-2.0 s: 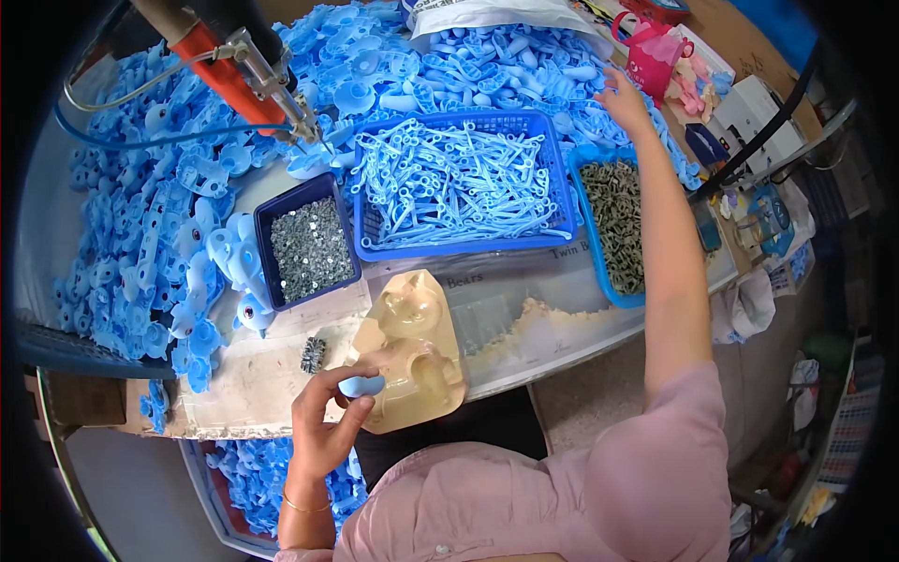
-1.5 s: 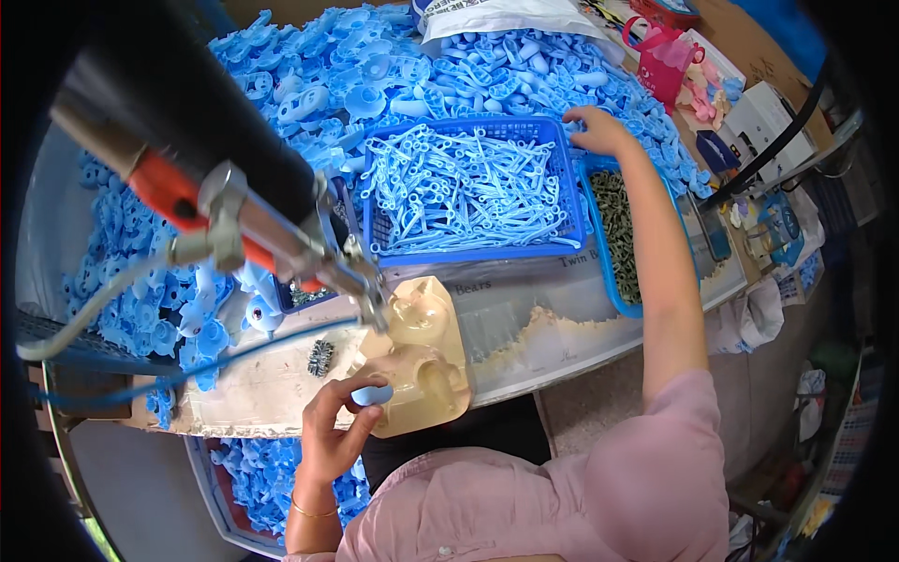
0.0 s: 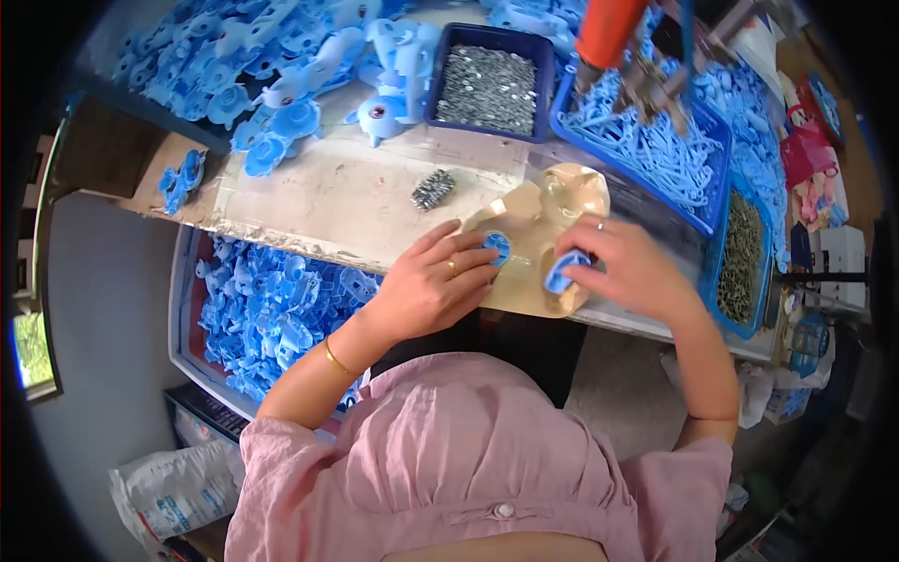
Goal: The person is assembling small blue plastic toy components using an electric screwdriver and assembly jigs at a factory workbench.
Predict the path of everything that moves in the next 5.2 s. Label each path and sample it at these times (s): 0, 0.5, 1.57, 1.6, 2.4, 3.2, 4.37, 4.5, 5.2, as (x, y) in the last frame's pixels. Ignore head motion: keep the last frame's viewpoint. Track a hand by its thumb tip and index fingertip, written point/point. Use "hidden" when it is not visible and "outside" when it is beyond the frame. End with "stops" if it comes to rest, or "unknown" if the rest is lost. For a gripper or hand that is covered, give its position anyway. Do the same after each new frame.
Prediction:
blue plastic toy hind leg: (494, 250) (479, 274) stops
blue plastic toy front leg: (565, 271) (559, 281) (558, 295) stops
blue toy animal body shell: (281, 133) (269, 127) (559, 239) (557, 243) (540, 233) (558, 248) (575, 243) (571, 241) (550, 227)
thin blue plastic link rod: hidden hidden hidden hidden hidden hidden (552, 242) (547, 241) (571, 274)
left hand: (483, 287)/(495, 266) (304, 146)/(299, 127) (484, 253)/(478, 173) (488, 265)/(487, 182) (486, 283)/(502, 207) (506, 277)/(524, 224) (544, 254)/(553, 239) (539, 252)/(549, 238) (562, 286)/(548, 276)
right hand: (576, 272)/(567, 249) (566, 271)/(555, 250) (562, 294)/(562, 272) (552, 291)/(548, 271) (539, 289)/(512, 259) (638, 134)/(644, 130) (743, 246)/(746, 241) (743, 245)/(746, 244) (583, 272)/(575, 265)

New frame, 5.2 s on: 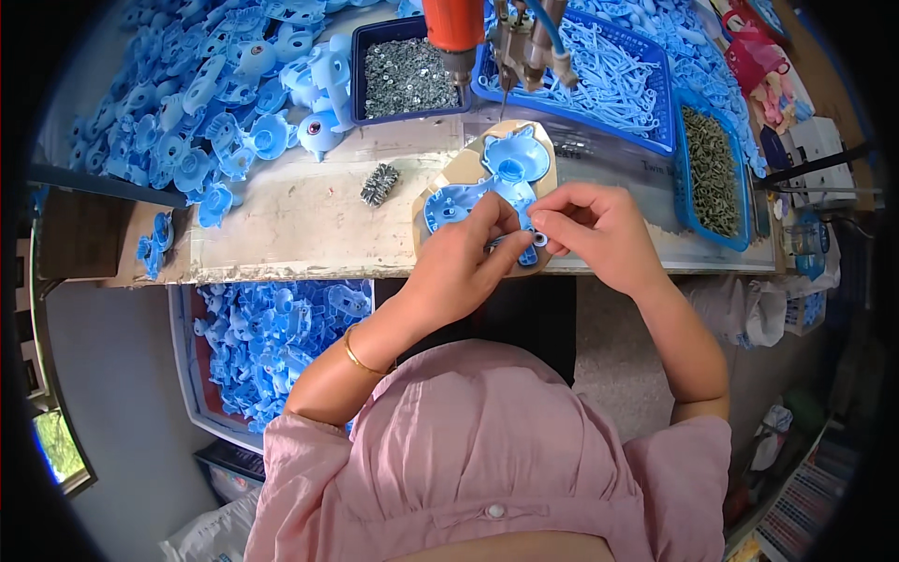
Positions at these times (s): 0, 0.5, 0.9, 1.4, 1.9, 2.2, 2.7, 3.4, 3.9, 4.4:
blue toy animal body shell: (494, 185) (494, 185) (494, 198) (495, 202) (495, 194) (482, 199) stops
thin blue plastic link rod: (527, 225) (518, 217) (487, 206) (482, 214) (497, 218) (471, 212) stops
orange electric screwdriver: (454, 25) (454, 25) (454, 25) (454, 25) outside outside outside outside outside (551, 18)
small metal screw: hidden hidden hidden hidden hidden hidden hidden hidden (463, 137) (490, 185)
left hand: (523, 240)/(507, 234) (515, 241)/(508, 230) (470, 225)/(461, 178) (464, 223)/(460, 198) (466, 214)/(461, 203) (458, 186)/(445, 171) (431, 99)/(427, 82) (428, 86)/(415, 82) (459, 141)/(449, 139) (489, 196)/(484, 181)
right hand: (538, 219)/(529, 215) (528, 232)/(519, 215) (522, 202)/(525, 181) (519, 213)/(516, 195) (522, 204)/(519, 191) outside outside outside (431, 25)/outside (461, 60)/(449, 32)

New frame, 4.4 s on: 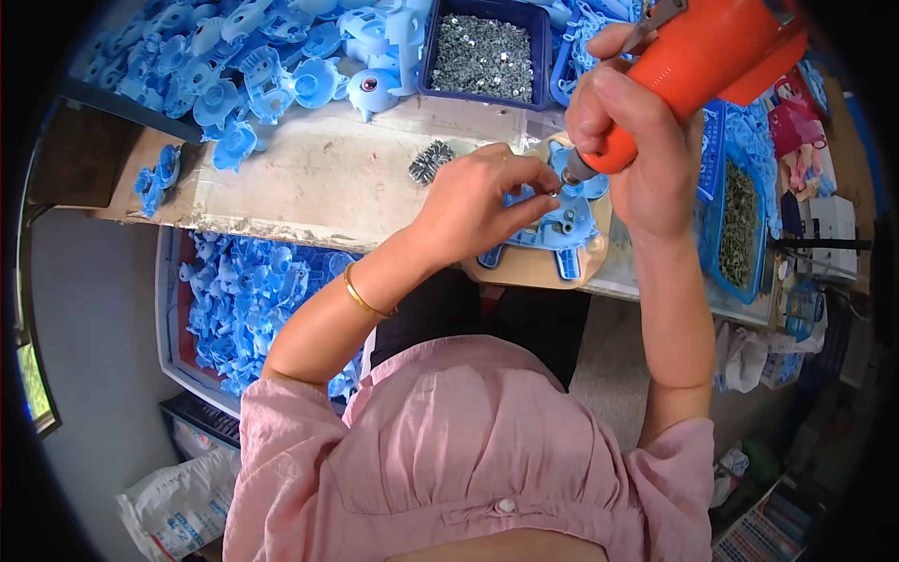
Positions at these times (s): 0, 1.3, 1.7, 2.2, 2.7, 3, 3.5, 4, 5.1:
blue plastic toy front leg: (567, 263) (567, 263) (567, 263) (567, 263) (567, 263) (567, 263) (567, 263) (362, 340) hidden
blue toy animal body shell: (562, 219) (538, 221) (535, 223) (541, 208) (566, 205) (563, 203) (560, 199) (413, 259) hidden
orange electric screwdriver: (688, 67) (622, 75) (610, 85) (595, 53) stops
black screwdriver with metal feeder and blue hose: hidden hidden hidden hidden hidden (750, 135) (737, 148) (667, 19) (667, 19)
left hand: (551, 205)/(547, 188) (520, 222)/(509, 168) (519, 219)/(505, 169) (519, 228)/(506, 172) (543, 260)/(555, 236) (548, 254)/(553, 240) (541, 254)/(548, 239) (350, 313)/(354, 285) (600, 257)/(637, 216)
right hand: (609, 76)/(593, 39) (519, 118)/(521, 88) (513, 126)/(517, 113) (639, 62)/(616, 39) unknown

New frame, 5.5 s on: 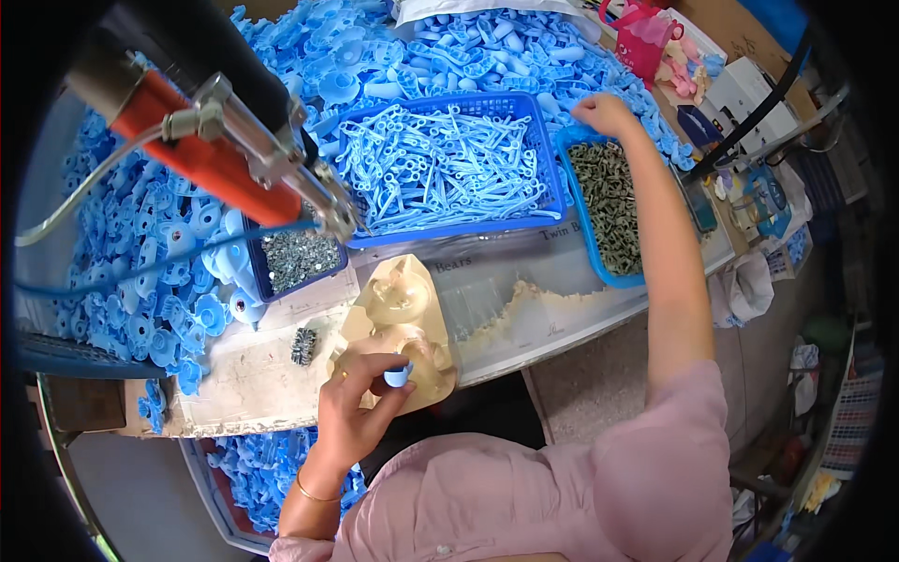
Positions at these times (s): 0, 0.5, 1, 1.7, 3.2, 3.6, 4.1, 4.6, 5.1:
blue plastic toy hind leg: (398, 375) (388, 370) (360, 382) (354, 393) (376, 371) (359, 377) (333, 393) (311, 432) (311, 432)
blue plastic toy front leg: hidden hidden hidden hidden hidden hidden (438, 339) (433, 362) (429, 363)
blue toy animal body shell: hidden hidden hidden hidden hidden hidden (233, 258) (233, 258) (171, 264)
left hand: (405, 388)/(402, 364) (398, 387)/(393, 363) (376, 393)/(366, 368) (365, 401)/(359, 380) (370, 391)/(362, 369) (366, 398)/(357, 372) (383, 413)/(374, 386) (294, 335)/(276, 318) (207, 297)/(204, 292)
right hand: (579, 113)/(579, 108) (587, 118)/(584, 110) (594, 85)/(582, 86) (605, 103)/(609, 92) (600, 96)/(596, 87) (630, 97)/(627, 89) (446, 329)/(433, 307) (431, 351)/(420, 316) (431, 344)/(422, 328)

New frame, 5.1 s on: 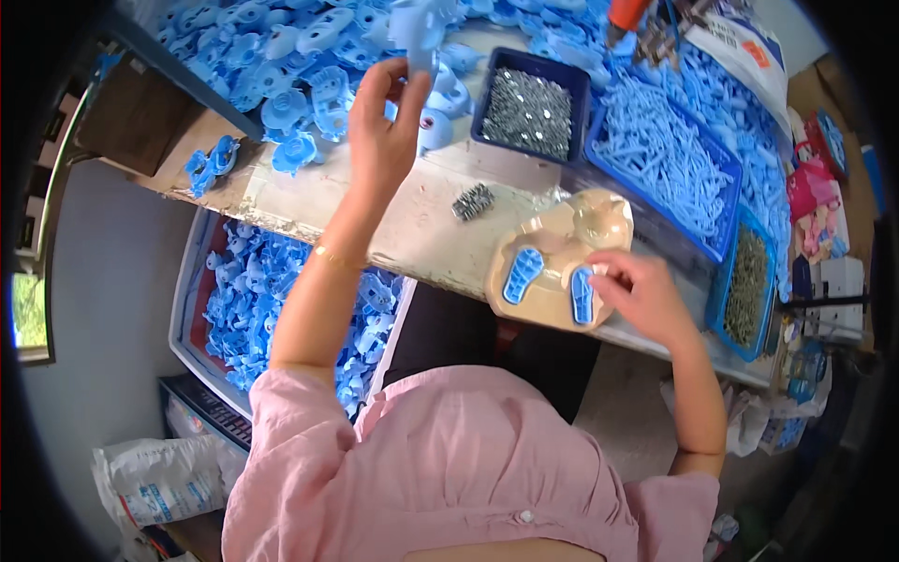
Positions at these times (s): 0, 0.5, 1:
blue plastic toy front leg: (582, 295) (578, 317) hidden
blue toy animal body shell: (419, 31) (575, 242) (569, 244)
left hand: (431, 87)/(428, 81) (520, 299)/(547, 268) (514, 287)/(532, 225)
right hand: (598, 280)/(596, 263) (583, 279)/(582, 263) (574, 302)/(544, 275)

